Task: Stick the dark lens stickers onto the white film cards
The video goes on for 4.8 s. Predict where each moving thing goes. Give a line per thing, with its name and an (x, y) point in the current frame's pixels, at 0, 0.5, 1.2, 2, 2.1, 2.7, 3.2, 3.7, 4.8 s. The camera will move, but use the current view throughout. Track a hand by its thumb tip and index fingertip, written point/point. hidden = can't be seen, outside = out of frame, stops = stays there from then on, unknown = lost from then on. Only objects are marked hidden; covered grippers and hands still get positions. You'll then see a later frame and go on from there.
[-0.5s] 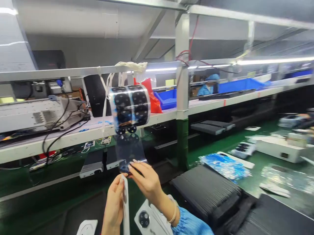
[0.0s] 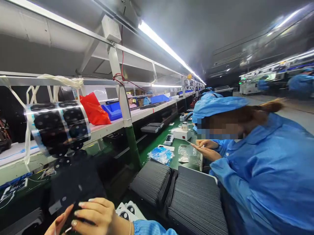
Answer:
dark round lens sticker: (78, 215) (88, 229) (88, 233) outside outside (88, 234) (87, 234) (85, 232) (117, 234)
roll of dark lens stickers: (59, 127) (68, 129) stops
right hand: (70, 234)/(74, 234) (87, 220)/(91, 217) (89, 230)/(95, 234) (90, 230)/outside (89, 230)/outside (90, 229)/(94, 234) (89, 228)/outside (89, 221)/(91, 213) (113, 197)/(115, 180)

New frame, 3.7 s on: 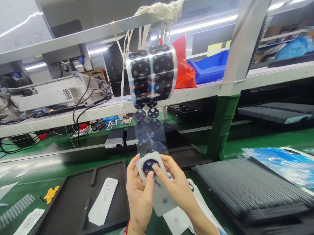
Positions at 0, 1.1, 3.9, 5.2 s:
white film card: (158, 185) (183, 207) hidden hidden
white film card: hidden hidden (114, 195) (141, 202)
dark round lens sticker: (150, 168) (174, 188) hidden hidden
dark round lens sticker: hidden hidden (159, 193) (144, 179)
left hand: (150, 169)/(138, 156) (152, 163)/(155, 157) (121, 192)/(108, 182) (141, 190)/(141, 170)
right hand: (154, 163)/(155, 159) (177, 160)/(181, 148) (162, 191)/(168, 195) (146, 175)/(151, 181)

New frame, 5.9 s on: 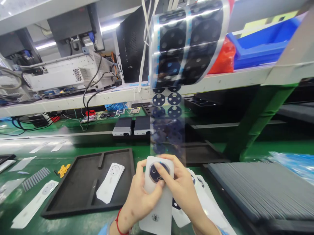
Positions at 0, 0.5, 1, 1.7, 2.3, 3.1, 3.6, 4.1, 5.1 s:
white film card: (158, 196) (171, 176) (199, 206) stops
white film card: hidden hidden (115, 178) (114, 180) (112, 178) (142, 180) (148, 192) (143, 176) (151, 182)
dark round lens sticker: (159, 172) (167, 160) (186, 185) (186, 185) (186, 185) (186, 185) (186, 185) (186, 185) hidden
dark round lens sticker: hidden hidden (175, 197) (175, 197) (175, 197) (171, 196) (170, 177) (164, 200) (150, 166)
left hand: (160, 178)/(153, 164) (131, 159)/(131, 156) (117, 168)/(114, 165) (114, 167)/(112, 166) (112, 165)/(110, 163) (147, 167)/(143, 170) (155, 175)/(155, 182) (144, 158)/(141, 164) (141, 164)/(144, 160)
right hand: (158, 162)/(161, 157) (174, 159)/(177, 152) (198, 180)/(199, 173) (194, 182)/(200, 173) (196, 185)/(199, 176) (163, 189)/(162, 175) (164, 186)/(158, 178) (166, 196)/(165, 190) (151, 165)/(154, 168)

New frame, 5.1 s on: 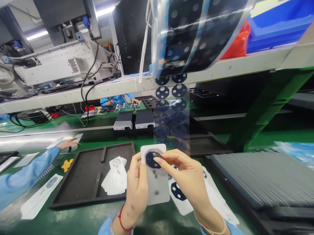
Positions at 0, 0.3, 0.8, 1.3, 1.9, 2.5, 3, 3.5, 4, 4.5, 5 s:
white film card: (156, 175) (156, 176) (155, 175) (160, 177) (160, 180) (195, 193) (212, 199) stops
white film card: hidden hidden hidden hidden hidden hidden (117, 170) (146, 177) (156, 182) (153, 173) (157, 171)
dark round lens sticker: (154, 159) (154, 160) (154, 159) (156, 160) (155, 159) (189, 167) (196, 178) stops
dark round lens sticker: (179, 191) (179, 191) (179, 191) (179, 191) (179, 191) (179, 191) (179, 191) (178, 191) (182, 180) (173, 219) (158, 160)
left hand: (145, 157)/(147, 153) (146, 158)/(148, 154) (148, 158)/(148, 154) (162, 164)/(147, 162) (151, 158)/(146, 162) (128, 153)/(128, 155) (115, 156)/(113, 156) (148, 172)/(147, 170) (163, 172)/(160, 175) (158, 159)/(153, 162) (151, 156)/(153, 153)
right hand: (155, 158)/(158, 161) (155, 158)/(158, 161) (156, 158)/(158, 162) (157, 152)/(157, 159) (155, 174)/(157, 160) (193, 171)/(191, 168) (201, 176)/(206, 168) (177, 194)/(172, 172) (186, 190)/(173, 183) (186, 214)/(176, 218) (157, 157)/(162, 159)

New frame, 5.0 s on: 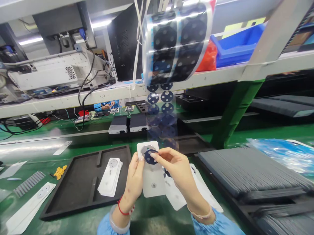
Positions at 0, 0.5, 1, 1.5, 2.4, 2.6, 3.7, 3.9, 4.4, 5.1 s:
white film card: (152, 170) (155, 167) (155, 168) (154, 167) (153, 175) (147, 169) (197, 188) stops
white film card: hidden hidden hidden hidden hidden hidden (112, 169) (114, 171) (140, 172) (140, 172)
dark round lens sticker: (151, 157) (152, 155) (152, 155) (151, 155) (150, 159) (143, 156) (188, 174) stops
dark round lens sticker: hidden hidden hidden hidden hidden (171, 171) (171, 171) (171, 171) (158, 169) (157, 188)
left hand: (145, 155)/(147, 153) (147, 157)/(151, 151) (147, 158)/(151, 153) (147, 159)/(152, 154) (153, 157)/(149, 156) (143, 152)/(144, 153) (119, 162)/(110, 160) (123, 162)/(115, 159) (142, 154)/(155, 165) (141, 151)/(145, 154)
right hand: (151, 154)/(155, 156) (152, 153)/(156, 153) (153, 154)/(156, 155) (152, 154)/(156, 155) (154, 149)/(151, 150) (147, 157)/(146, 149) (192, 161)/(200, 152) (192, 160)/(199, 150) (157, 168)/(153, 156) (163, 181)/(158, 186)

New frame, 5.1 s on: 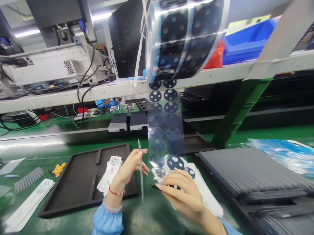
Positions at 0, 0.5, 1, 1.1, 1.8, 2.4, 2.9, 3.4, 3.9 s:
white film card: (141, 172) (154, 176) (154, 179) (154, 178) (154, 179) (155, 182) (152, 178) (178, 184) (196, 187)
dark round lens sticker: (158, 187) (155, 160) (152, 162) (153, 162) (152, 162) (153, 161) (148, 160) (171, 165) (186, 168)
left hand: (143, 150)/(146, 153) (149, 159)/(142, 153) (146, 165)/(146, 151) (146, 165)/(146, 151) (145, 164)/(145, 153) (150, 161)/(146, 154) (138, 156)/(140, 157) (117, 162)/(109, 159) (117, 165)/(110, 160)
right hand: (165, 181)/(159, 186) (156, 157)/(160, 158) (153, 158)/(158, 161) (153, 158)/(158, 162) (152, 157)/(157, 163) (156, 150)/(153, 154) (146, 165)/(148, 149) unknown

